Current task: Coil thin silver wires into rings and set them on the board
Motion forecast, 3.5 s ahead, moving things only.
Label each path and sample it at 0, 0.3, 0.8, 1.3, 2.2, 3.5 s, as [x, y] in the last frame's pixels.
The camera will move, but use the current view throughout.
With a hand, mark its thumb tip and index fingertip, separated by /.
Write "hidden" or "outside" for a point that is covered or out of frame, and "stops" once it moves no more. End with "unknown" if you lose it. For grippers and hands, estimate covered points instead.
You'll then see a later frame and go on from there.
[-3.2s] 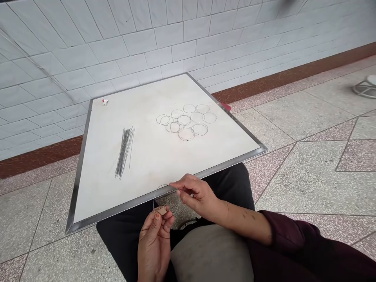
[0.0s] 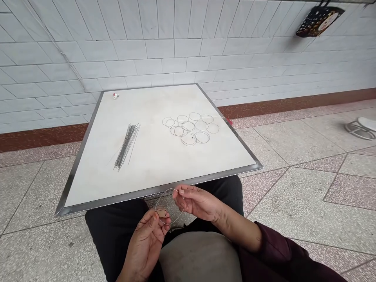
thin silver wire loop: [170, 207] [171, 207] [171, 207] [172, 206] [174, 210] [161, 198]
small tan wooden block: [162, 213] [163, 212] [164, 211] [164, 210] [168, 213] [153, 204]
left hand: [159, 213]/[161, 213] [161, 213]/[163, 212] [163, 211]/[163, 209] [162, 211]/[163, 209] [167, 212]/[168, 212] [151, 205]/[151, 200]
right hand: [178, 191]/[174, 197] [177, 192]/[171, 190] [178, 191]/[170, 192] [177, 194]/[169, 189] [173, 196]/[170, 197] [177, 197]/[173, 193]

